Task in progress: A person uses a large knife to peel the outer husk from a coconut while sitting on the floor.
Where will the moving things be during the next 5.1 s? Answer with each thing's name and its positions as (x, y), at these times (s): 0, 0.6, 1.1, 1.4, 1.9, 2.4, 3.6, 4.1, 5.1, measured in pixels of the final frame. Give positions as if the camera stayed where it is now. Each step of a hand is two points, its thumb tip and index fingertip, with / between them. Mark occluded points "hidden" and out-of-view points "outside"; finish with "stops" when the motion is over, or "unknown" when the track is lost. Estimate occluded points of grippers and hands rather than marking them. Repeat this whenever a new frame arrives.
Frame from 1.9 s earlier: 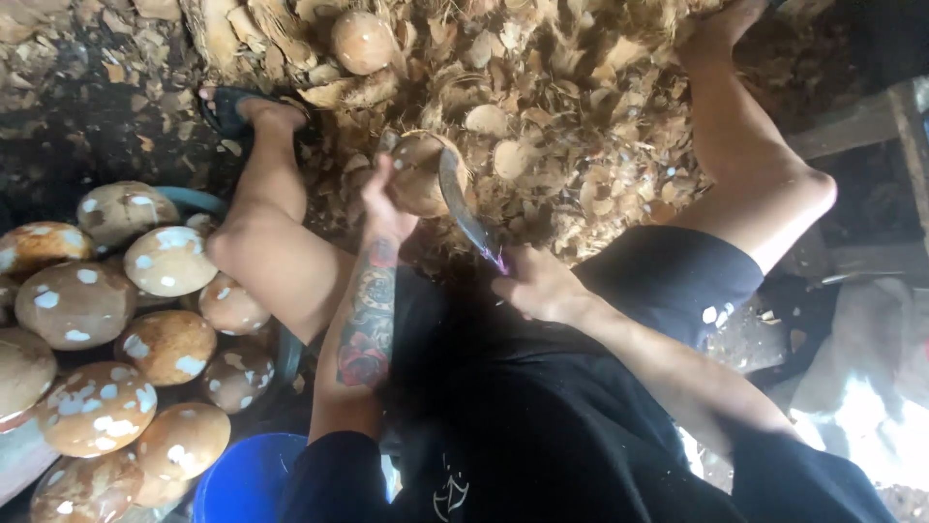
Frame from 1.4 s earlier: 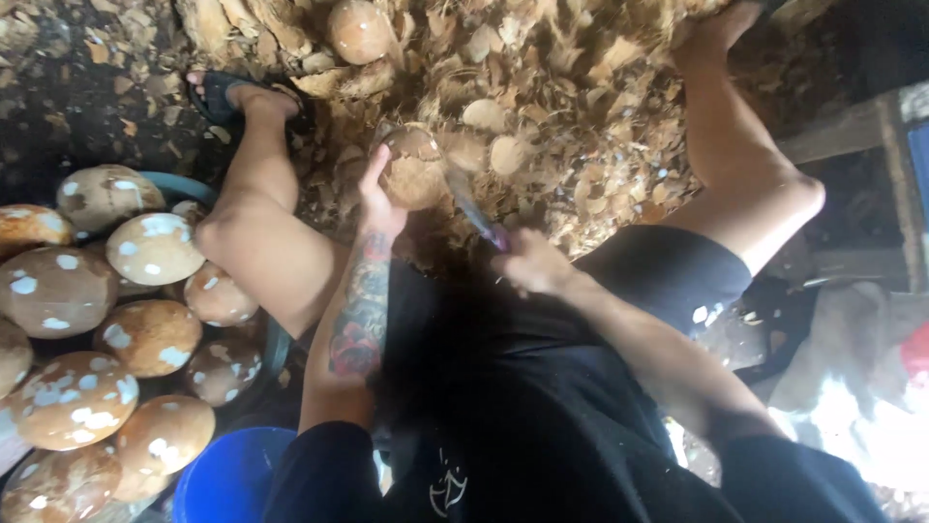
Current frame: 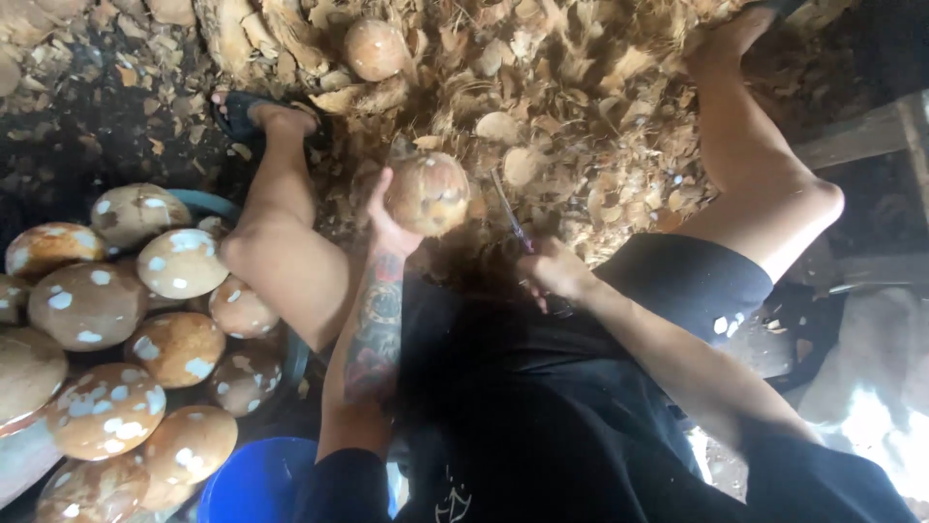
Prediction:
brown coconut: (427, 193) (428, 185) (435, 184) (438, 182) (434, 178) (425, 176) (430, 174) (429, 172) (423, 178)
large curved knife with purple handle: (517, 230) (481, 226) (481, 247) (553, 220) (479, 229) (498, 257) (487, 235) (516, 211) (660, 308)
left hand: (385, 162)/(413, 158) (389, 166)/(421, 161) (465, 195)/(442, 162) (458, 188)/(437, 149) (400, 172)/(425, 155) (390, 157)/(411, 150) (395, 146)/(414, 142) (373, 156)/(409, 142) (405, 152)/(404, 153)
right hand: (519, 264)/(526, 286) (507, 288)/(517, 297) (483, 313)/(484, 315) (527, 331)/(539, 336) (504, 295)/(516, 308) (497, 280)/(499, 293) (497, 317)/(500, 321) (512, 265)/(520, 284) (502, 281)/(507, 286)

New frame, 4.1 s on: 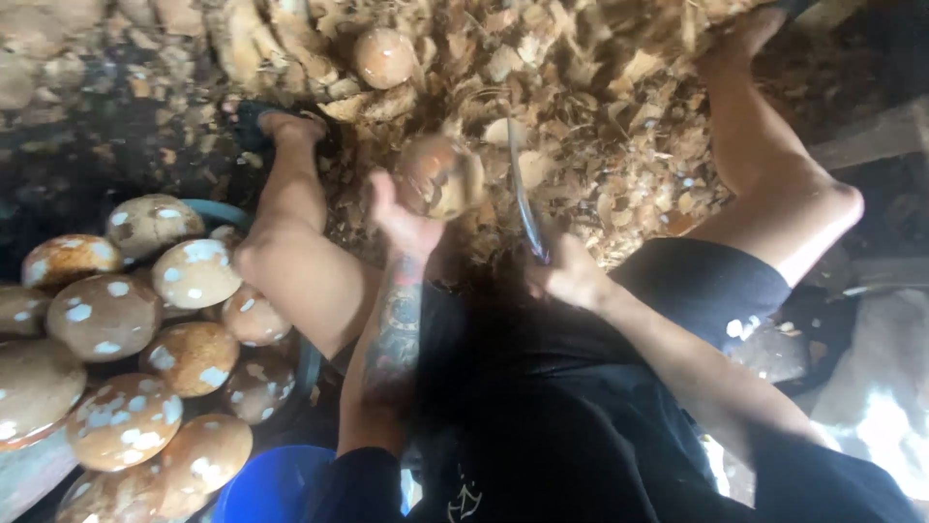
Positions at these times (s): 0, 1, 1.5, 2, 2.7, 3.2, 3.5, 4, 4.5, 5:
large curved knife with purple handle: (527, 215) (677, 313) (491, 230) (487, 220) (487, 227) (494, 233) (515, 197) (513, 228) (522, 252) (621, 213)
left hand: (383, 162)/(418, 147) (414, 157)/(412, 158) (406, 164)/(428, 146) (408, 164)/(425, 158) (418, 168)/(430, 163) (441, 188)/(415, 157) (409, 165)/(430, 161) (385, 162)/(406, 165) (399, 158)/(413, 164) (407, 157)/(420, 165)
right hand: (523, 269)/(532, 288) (516, 287)/(521, 292) (495, 287)/(501, 298) (507, 271)/(512, 254) (503, 278)/(521, 290) (507, 269)/(527, 289) (516, 256)/(528, 283) (518, 262)/(521, 267) (499, 272)/(512, 291) (525, 256)/(529, 268)

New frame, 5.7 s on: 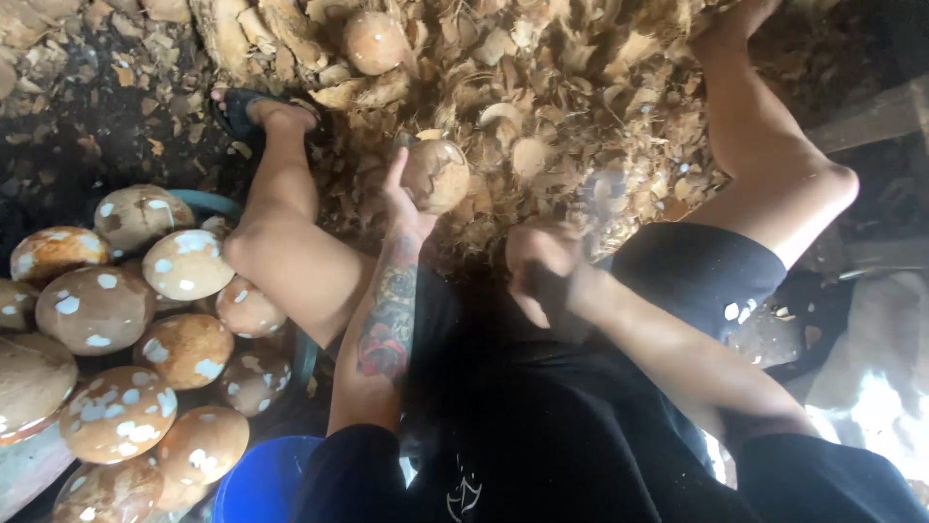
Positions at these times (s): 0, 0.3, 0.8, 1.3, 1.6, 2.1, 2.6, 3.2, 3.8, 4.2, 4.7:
brown coconut: (433, 176) (432, 170) (427, 172) (433, 176) (432, 180) (425, 178) (432, 180) (411, 167) (426, 173) (426, 180) (419, 172)
large curved knife with purple handle: (581, 247) (487, 208) (474, 216) (594, 187) (521, 213) (479, 214) (588, 226) (525, 170) (478, 214) (645, 269) (590, 175)
left hand: (404, 141)/(422, 154) (388, 143)/(420, 138) (402, 142)/(420, 139) (412, 136)/(419, 148) (397, 149)/(421, 149) (399, 141)/(417, 147) (405, 143)/(420, 153) (370, 154)/(386, 146) (396, 146)/(415, 144) (397, 149)/(414, 152) (382, 143)/(393, 148)
right hand: (495, 273)/(500, 241) (505, 272)/(513, 281) (502, 265)/(506, 260) (522, 263)/(526, 254) (515, 248)/(530, 278) (506, 265)/(509, 244) (505, 271)/(505, 251) (502, 230)/(516, 227) (505, 265)/(508, 263) (495, 283)/(501, 291) (518, 242)/(520, 246)

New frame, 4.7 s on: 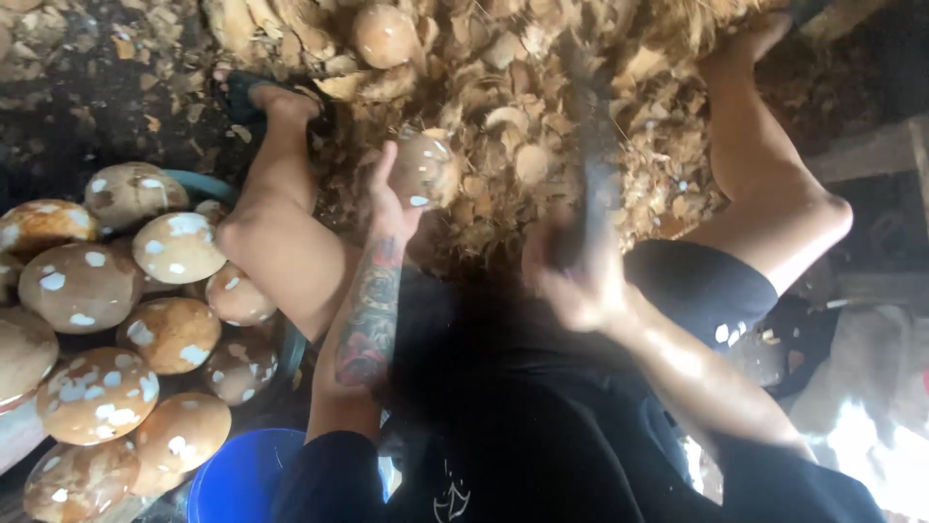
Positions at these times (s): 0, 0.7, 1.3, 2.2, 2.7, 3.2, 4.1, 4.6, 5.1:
brown coconut: (424, 171) (439, 185) (433, 181) (434, 175) (423, 173) (428, 183) (423, 182) (427, 184) (430, 174)
large curved knife with purple handle: (595, 189) (636, 245) (492, 231) (542, 191) (521, 187) (500, 218) (532, 174) (504, 232) (487, 221)
left hand: (389, 140)/(398, 146) (413, 147)/(426, 155) (401, 153)/(416, 154) (396, 144)/(417, 152) (382, 147)/(412, 140) (394, 154)/(418, 150) (369, 161)/(384, 157) (387, 159)/(404, 146) (396, 156)/(422, 151)
right hand: (519, 250)/(521, 254) (511, 265)/(515, 273) (493, 280)/(506, 298) (523, 252)/(527, 267) (523, 250)/(535, 280) (514, 263)/(523, 283) (524, 250)/(511, 231) (503, 271)/(518, 300) (487, 259)/(511, 263)

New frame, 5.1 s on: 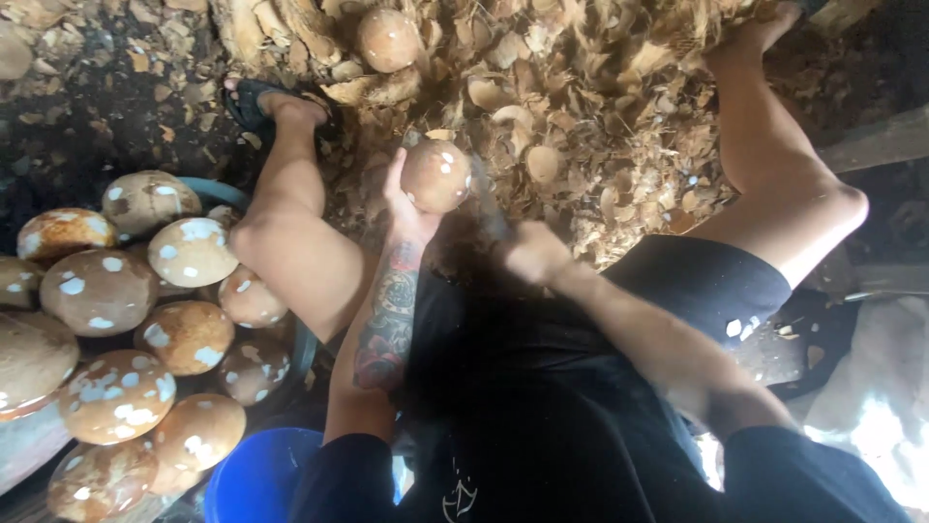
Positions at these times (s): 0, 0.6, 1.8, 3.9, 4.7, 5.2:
brown coconut: (436, 176) (439, 175) (450, 181) (485, 206) (474, 206) (480, 217)
large curved knife with purple handle: (493, 221) (478, 221) (477, 205) (559, 205) (503, 201) (574, 216)
left hand: (401, 158)/(427, 153) (403, 145)/(442, 149) (416, 152)/(444, 154) (478, 226)/(489, 163) (484, 207)/(482, 177) (471, 229)/(486, 170)
right hand: (494, 258)/(519, 261) (492, 256)/(501, 245) (474, 243)/(492, 226) (539, 141)/(542, 178) (483, 214)/(489, 184) (549, 139)/(563, 169)

